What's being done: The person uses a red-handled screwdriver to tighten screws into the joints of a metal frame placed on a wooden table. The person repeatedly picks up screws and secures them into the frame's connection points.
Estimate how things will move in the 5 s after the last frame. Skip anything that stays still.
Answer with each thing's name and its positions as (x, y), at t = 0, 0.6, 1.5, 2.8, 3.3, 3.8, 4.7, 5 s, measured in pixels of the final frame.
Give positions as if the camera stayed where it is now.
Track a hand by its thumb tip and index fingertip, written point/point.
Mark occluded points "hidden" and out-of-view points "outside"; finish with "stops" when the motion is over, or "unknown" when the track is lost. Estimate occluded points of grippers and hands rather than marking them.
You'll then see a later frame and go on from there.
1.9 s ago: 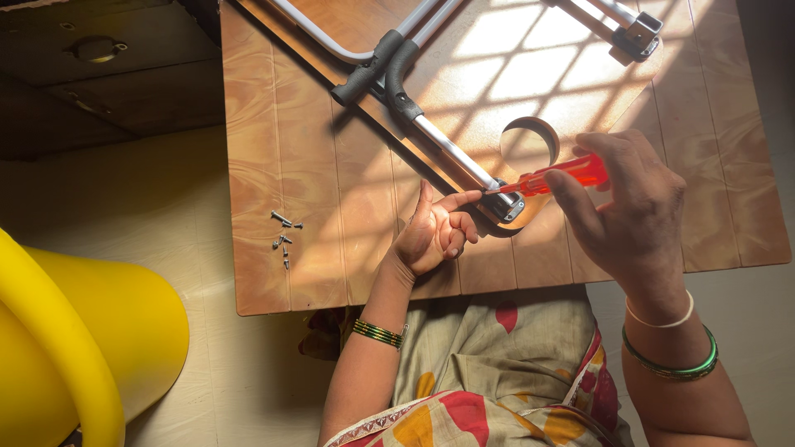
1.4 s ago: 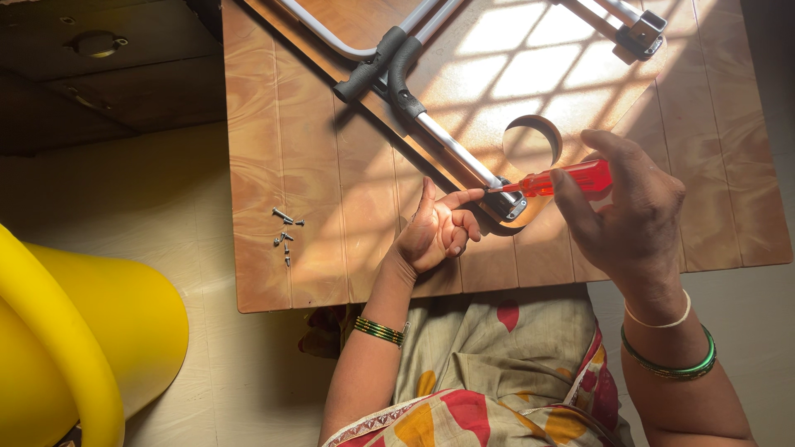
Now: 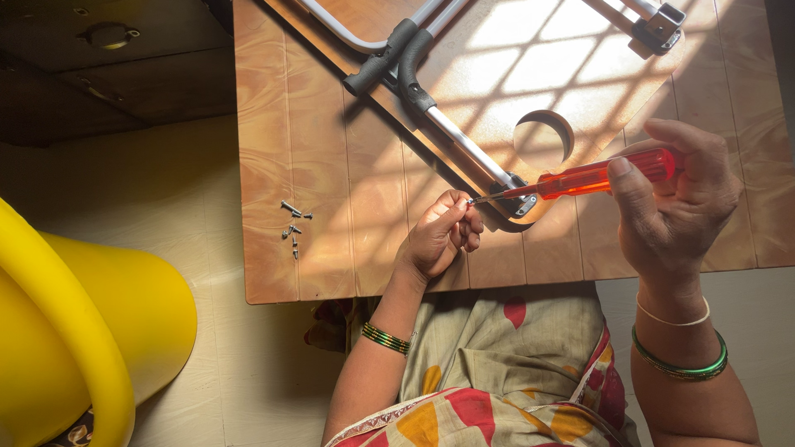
red-handled screwdriver: (578, 181) (574, 177) (491, 194) (508, 189) (666, 180) (759, 157) (653, 171) (683, 115)
folding wooden lap table with metal legs: (450, 25) (450, 25) (450, 25) (450, 25) (450, 25) outside outside outside
small metal screw: (470, 202) (463, 197) (316, 252) hidden (390, 200) stops
left hand: (460, 199)/(468, 203) (453, 198)/(462, 208) (323, 253)/(320, 251) (311, 255)/(310, 252) (534, 226)/(519, 173) (591, 202)/(599, 143) (622, 131)/(631, 84) (617, 121)/(603, 78)
right hand: (621, 158)/(649, 136) (619, 159)/(635, 144) (536, 188)/(546, 175) (547, 183)/(565, 167) (726, 181)/(766, 162) outside (674, 202)/(661, 178) (676, 145)/(679, 127)

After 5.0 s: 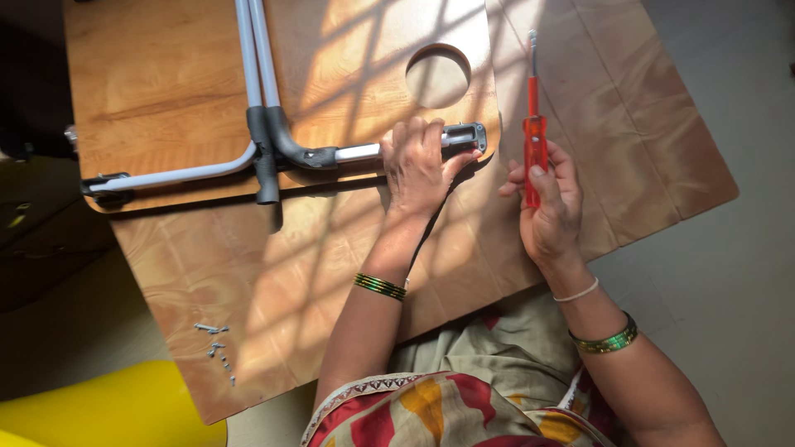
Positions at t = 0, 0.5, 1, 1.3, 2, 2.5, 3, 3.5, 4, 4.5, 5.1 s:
red-handled screwdriver: (535, 133) (515, 179) (508, 210) (503, 209) (496, 212) (490, 200) (484, 202) (480, 202) (479, 203) stops
folding wooden lap table with metal legs: (255, 43) (243, 64) (247, 55) (248, 52) (249, 58) (236, 40) stops
left hand: (476, 157)/(443, 123) (460, 149)/(439, 112) (451, 148)/(446, 97) (453, 148)/(452, 103) (451, 156)/(448, 112) (464, 156)/(439, 105) (461, 154)/(452, 155) (461, 154)/(458, 156) (466, 158)/(456, 158) (487, 185)/(463, 193) (479, 188)/(460, 207)
right hand: (537, 169)/(539, 142) (530, 207)/(509, 183) (522, 221)/(501, 223) (516, 219)/(499, 223) (508, 221)/(497, 217) (506, 201)/(491, 213) (500, 206)/(481, 216) (489, 206)/(479, 219) (472, 213)/(480, 214) (465, 214)/(477, 215) (463, 215)/(474, 211)

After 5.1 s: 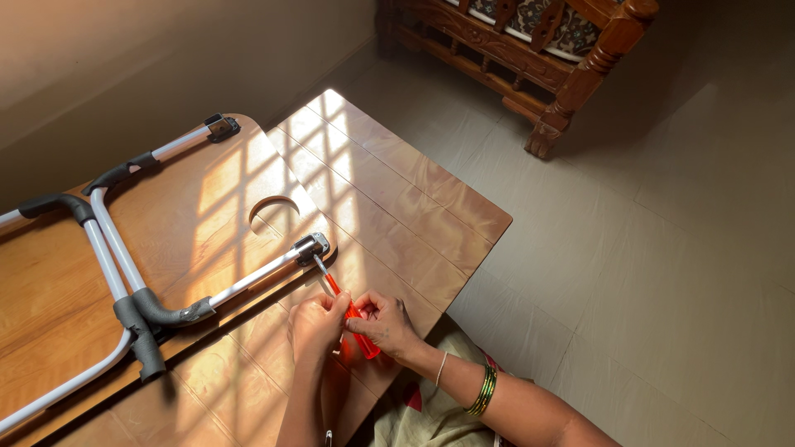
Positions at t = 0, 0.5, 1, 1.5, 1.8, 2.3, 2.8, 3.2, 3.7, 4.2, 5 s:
left hand: (346, 293)/(341, 316) (342, 295)/(340, 316) (339, 294)/(342, 313) (356, 298)/(343, 324) (347, 299)/(340, 321) (344, 294)/(352, 313) (352, 296)/(339, 319) (344, 295)/(353, 309) (345, 290)/(342, 297) (343, 292)/(349, 288) (344, 292)/(346, 290)
right hand: (345, 321)/(353, 315) (367, 322)/(351, 316) (367, 332)/(350, 316) (366, 331)/(358, 313) (363, 329)/(356, 315) (371, 324)/(353, 326) (369, 333)/(360, 322) (375, 316)/(358, 319) (375, 324)/(364, 313) (379, 310)/(359, 313) (374, 314)/(360, 314)

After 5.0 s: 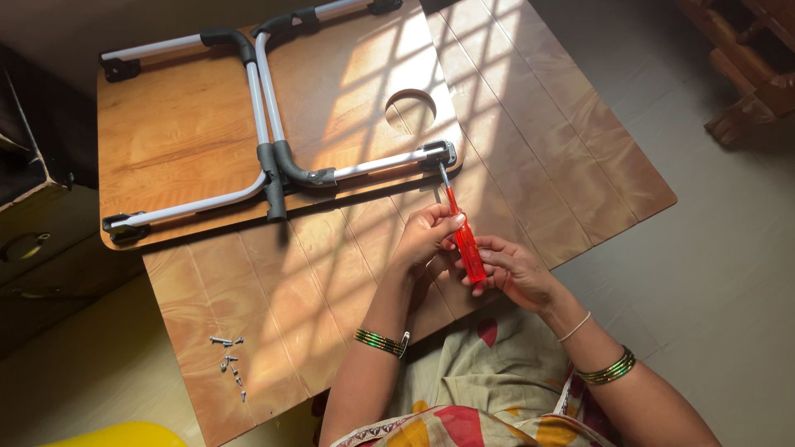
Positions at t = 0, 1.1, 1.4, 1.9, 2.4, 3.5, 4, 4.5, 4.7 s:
left hand: (461, 218)/(462, 215) (457, 229)/(465, 220) (472, 228)/(461, 209) (456, 229)/(458, 201) (464, 226)/(455, 217) (468, 229)/(457, 206) (458, 231)/(453, 197) (467, 231)/(461, 203) (461, 231)/(463, 199)
right hand: (485, 253)/(468, 245) (481, 268)/(460, 251) (479, 275)/(467, 248) (480, 266)/(460, 256) (467, 272)/(455, 253) (468, 271)/(462, 247) (479, 268)/(464, 240) (470, 272)/(466, 240) (476, 260)/(458, 250)

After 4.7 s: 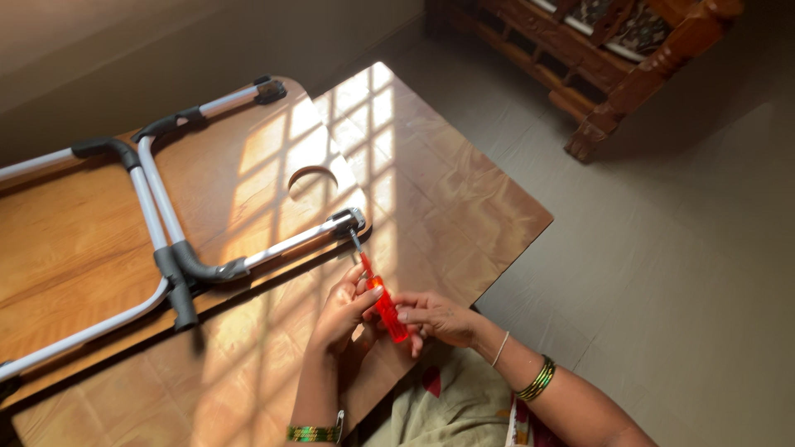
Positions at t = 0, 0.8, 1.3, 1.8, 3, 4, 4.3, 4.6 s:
left hand: (379, 291)/(375, 261) (373, 279)/(360, 266) (374, 289)/(364, 260) (389, 285)/(369, 261) (379, 288)/(373, 264) (376, 291)/(364, 260) stops
right hand: (399, 315)/(382, 310) (390, 325)/(378, 314) (400, 316)/(385, 306) (407, 327)/(396, 300) (407, 315)/(386, 312) (407, 316)/(381, 312) (412, 326)/(386, 303) (406, 317)/(390, 308)

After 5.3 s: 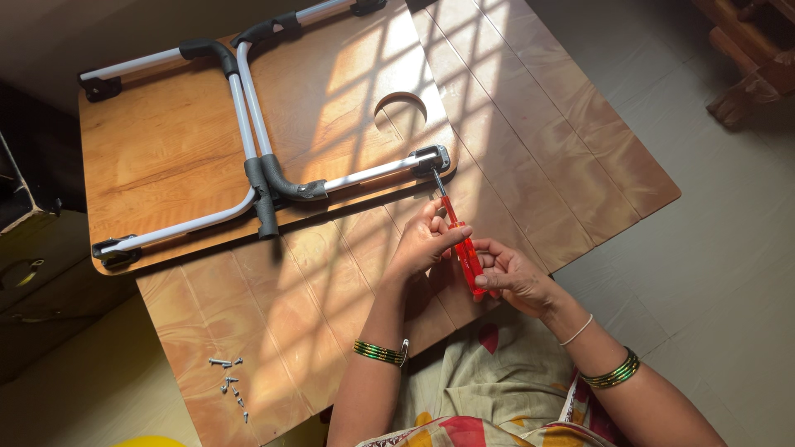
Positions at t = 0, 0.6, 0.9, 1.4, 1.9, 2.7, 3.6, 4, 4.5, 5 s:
red-handled screwdriver: (458, 235) (456, 237) (457, 236) (460, 233) (462, 235) (460, 231) (466, 238) (462, 240) (474, 240) (471, 227)
left hand: (468, 232)/(448, 198) (455, 230)/(442, 194) (467, 231)/(448, 199) (455, 225)/(443, 193) (417, 171)/(402, 141) (424, 174)/(423, 146) (424, 148)/(429, 151) (425, 140)/(423, 155) (430, 196)/(429, 155) (428, 180)/(425, 144)
right hand: (480, 279)/(465, 248) (482, 275)/(465, 249) (478, 279)/(468, 252) (478, 269)/(457, 254) (487, 276)/(463, 261) (482, 261)/(458, 251) (482, 266)/(461, 262) (481, 265)/(463, 257) (494, 247)/(473, 256) (497, 233)/(478, 231)

